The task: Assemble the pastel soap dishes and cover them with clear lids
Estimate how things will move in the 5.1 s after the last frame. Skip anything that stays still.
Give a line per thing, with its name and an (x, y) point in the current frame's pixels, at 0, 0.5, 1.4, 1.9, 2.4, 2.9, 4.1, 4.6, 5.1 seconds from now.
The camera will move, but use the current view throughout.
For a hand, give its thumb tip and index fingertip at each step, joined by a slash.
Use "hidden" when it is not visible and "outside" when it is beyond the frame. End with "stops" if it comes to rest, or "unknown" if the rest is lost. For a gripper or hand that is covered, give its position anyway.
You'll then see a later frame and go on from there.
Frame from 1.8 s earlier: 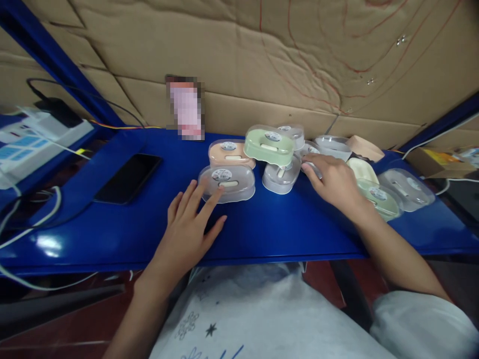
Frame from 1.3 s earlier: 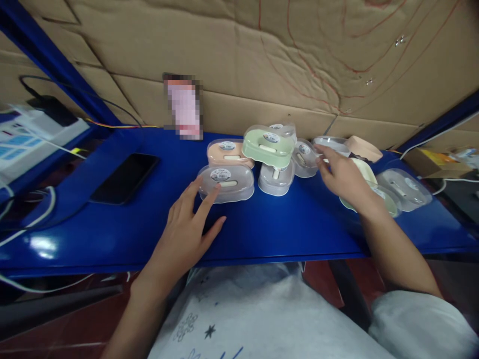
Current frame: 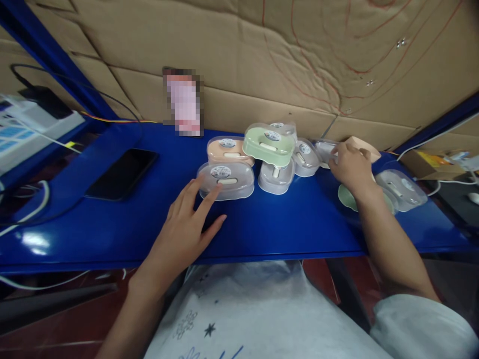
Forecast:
grey soap dish: (328, 153) (327, 169) (266, 222) (259, 226) (259, 226) (256, 229) (318, 154) stops
clear lid with sticker: hidden (327, 148) (324, 149) (324, 172) (263, 213) (256, 219) (320, 146) stops
cream drip tray: (364, 172) (364, 172) (364, 172) (364, 172) (364, 172) (364, 172) (364, 171) (365, 176) (367, 213)
left hand: (222, 214)/(222, 186) (222, 214)/(222, 186) (260, 253)/(270, 236) (247, 246)/(258, 233) (253, 248)/(246, 200) (249, 250)/(250, 204) (247, 244)/(255, 223) (247, 246)/(256, 226) (249, 248)/(258, 227)
right hand: (330, 158)/(331, 152) (325, 179)/(325, 172) (323, 164)/(323, 149) (317, 186)/(319, 168) (273, 254)/(254, 221) (269, 257)/(244, 248) (365, 170)/(377, 171) (359, 170)/(357, 166) (363, 207)/(361, 212)

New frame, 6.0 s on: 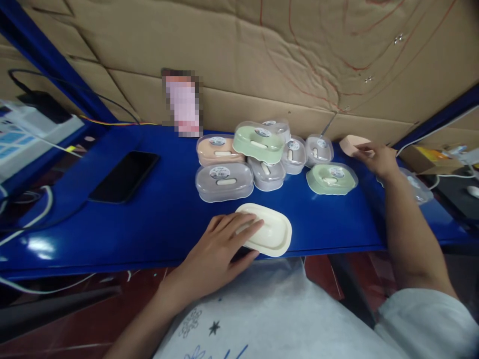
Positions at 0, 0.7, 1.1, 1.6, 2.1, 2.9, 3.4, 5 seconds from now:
peach soap dish: (356, 146) (261, 214) (257, 212) (258, 212) (260, 216) (259, 220) (260, 217) (357, 155)
clear lid with sticker: hidden (364, 160) (364, 160) (371, 154) (267, 200) (257, 216) (259, 211) (354, 148)
cream drip tray: (263, 229) (258, 237) (259, 232) hidden hidden hidden hidden hidden
left hand: (253, 248)/(264, 224) (253, 239)/(256, 211) (248, 230)/(246, 216) (245, 232)/(249, 214) (250, 237)/(252, 204) (251, 239)/(246, 208) (251, 237)/(247, 202) (220, 163)/(219, 143)
right hand: (360, 148)/(359, 147) (269, 251)/(247, 229) (303, 192)/(287, 187) (363, 150)/(364, 152) (300, 192)/(286, 180) (278, 238)/(257, 223) (281, 234)/(261, 215) (261, 157)/(248, 129)

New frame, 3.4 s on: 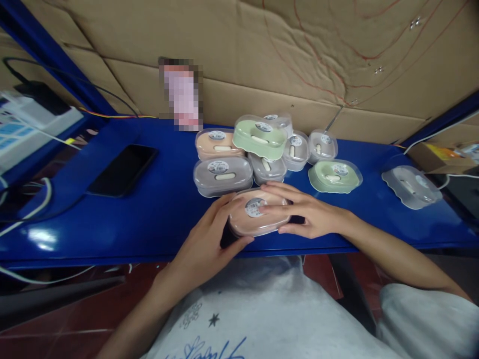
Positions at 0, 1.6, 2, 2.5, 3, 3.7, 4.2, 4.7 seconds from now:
peach soap dish: (219, 147) (219, 147) (219, 147) (219, 147) (219, 147) (228, 150) (230, 147) (221, 152)
green soap dish: (259, 139) (259, 138) (270, 141) (266, 147) stops
peach soap dish: (259, 213) (370, 149) stops
clear lid with sticker: (220, 169) (220, 169) (220, 169) (220, 169) (220, 169) (220, 169) (220, 169) (224, 186)
clear lid with sticker: (263, 128) (262, 122) (271, 118) (264, 108) (266, 123) (258, 119) stops
clear lid with sticker: (257, 207) (360, 142) stops
left hand: (249, 234)/(245, 198) (218, 157)/(218, 136) (220, 148)/(219, 137) (220, 147)/(221, 139) (219, 169)/(222, 153) (221, 155)/(224, 152) (222, 146)/(223, 143) (229, 203)/(240, 177)
right hand: (280, 232)/(259, 212) (260, 152)/(248, 122) (273, 147)/(263, 131) (263, 116)/(259, 98) (273, 132)/(267, 121) (280, 112)/(280, 112) (280, 134)/(279, 128) (274, 131)/(275, 127)

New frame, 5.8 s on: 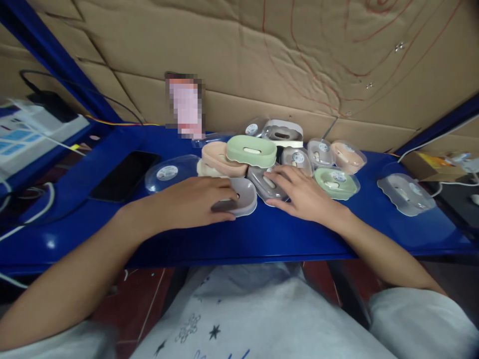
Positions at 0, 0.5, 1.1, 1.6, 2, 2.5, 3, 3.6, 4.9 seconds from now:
grey soap dish: (268, 186) (268, 186) (274, 172) (276, 188) stops
grey soap dish: (297, 162) (297, 162) (297, 162) (297, 162) (298, 162) (301, 154) (285, 161) stops
grey soap dish: (321, 155) (321, 155) (321, 155) (321, 155) (321, 155) (321, 155) (321, 155) (322, 156) (315, 147)
clear lid with sticker: (270, 179) (280, 167) (266, 164) stops
clear lid with sticker: (298, 158) hidden hidden (312, 156) hidden hidden hidden hidden hidden
clear lid with sticker: (323, 148) (323, 148) (323, 148) (323, 148) (323, 148) (324, 148) (325, 148) (319, 147) (311, 133)
cream drip tray: (287, 144) (287, 144) (287, 144) (287, 144) (287, 144) (275, 142) (265, 142) stops
left hand: (235, 217)/(235, 205) (239, 207)/(239, 205) (240, 200)/(256, 191) (242, 202)/(256, 194) (242, 203)/(252, 198) stops
right hand: (268, 202)/(265, 177) (282, 180)/(273, 177) (287, 172)/(276, 165) (310, 157)/(303, 149) (298, 182)/(288, 166) (311, 152)/(301, 145) (314, 163)/(324, 144) (315, 157)/(314, 155) unknown

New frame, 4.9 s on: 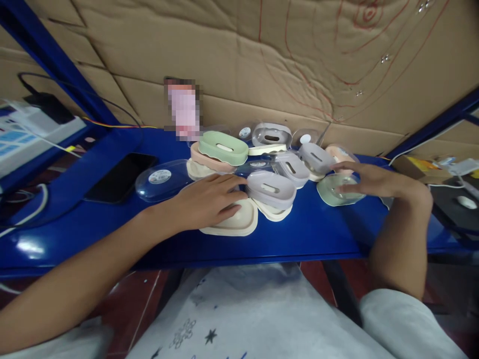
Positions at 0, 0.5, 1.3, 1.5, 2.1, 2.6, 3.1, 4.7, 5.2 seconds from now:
green soap dish: (341, 190) (341, 190) (310, 157) (314, 197) stops
peach soap dish: (341, 156) (341, 156) (341, 156) (339, 153) (337, 158) (343, 143) (322, 165) stops
grey soap dish: (398, 195) (398, 195) (398, 195) (398, 195) (398, 195) (398, 195) (396, 195) (353, 151) (352, 158)
clear lid with sticker: hidden (348, 176) (354, 216) (355, 226) stops
clear lid with sticker: (344, 152) (344, 152) (344, 152) (343, 149) (341, 154) (339, 136) (316, 137) stops
clear lid with sticker: (404, 190) (404, 190) (404, 190) (404, 190) (404, 190) (404, 190) (395, 186) hidden (378, 171)
cream drip tray: hidden hidden hidden hidden hidden hidden (402, 210) (344, 168) (344, 168)

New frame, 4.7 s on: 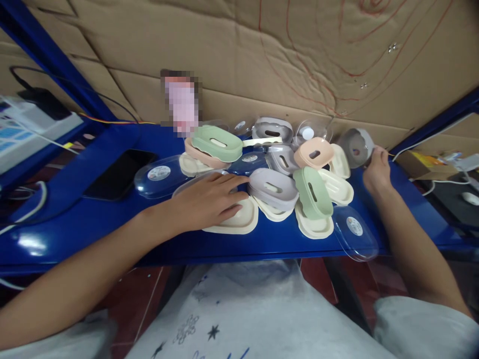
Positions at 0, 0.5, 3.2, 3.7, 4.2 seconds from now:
left hand: (239, 204)/(245, 199) (240, 201)/(247, 194) (185, 244)/(182, 215) unknown
right hand: (374, 149)/(363, 144) (365, 201)/(360, 202) unknown

